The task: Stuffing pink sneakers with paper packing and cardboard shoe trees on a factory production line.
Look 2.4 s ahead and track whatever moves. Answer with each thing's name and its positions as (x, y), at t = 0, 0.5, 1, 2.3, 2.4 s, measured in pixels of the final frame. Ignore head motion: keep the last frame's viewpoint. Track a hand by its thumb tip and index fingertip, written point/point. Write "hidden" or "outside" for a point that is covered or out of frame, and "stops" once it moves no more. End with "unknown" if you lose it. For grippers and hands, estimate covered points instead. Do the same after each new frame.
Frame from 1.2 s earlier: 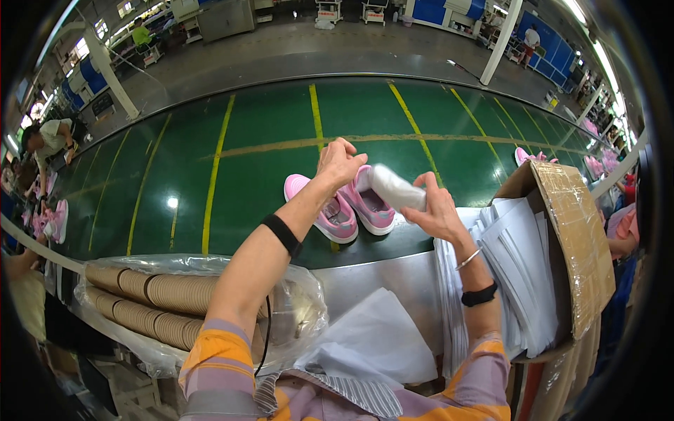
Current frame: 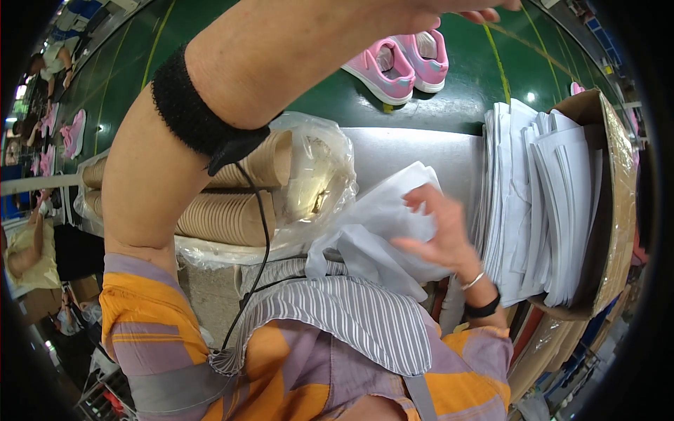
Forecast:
white tissue paper sheet: (381, 232) (399, 191) (381, 230) (359, 247) (358, 246)
left hand: outside (248, 239)/(250, 200) (247, 248)/(233, 196) (322, 215)/(307, 179) (317, 219)/(300, 185)
right hand: (398, 222)/(413, 197) (418, 160)/(421, 153) (251, 235)/(255, 231) (384, 221)/(386, 214) (393, 217)/(394, 213)

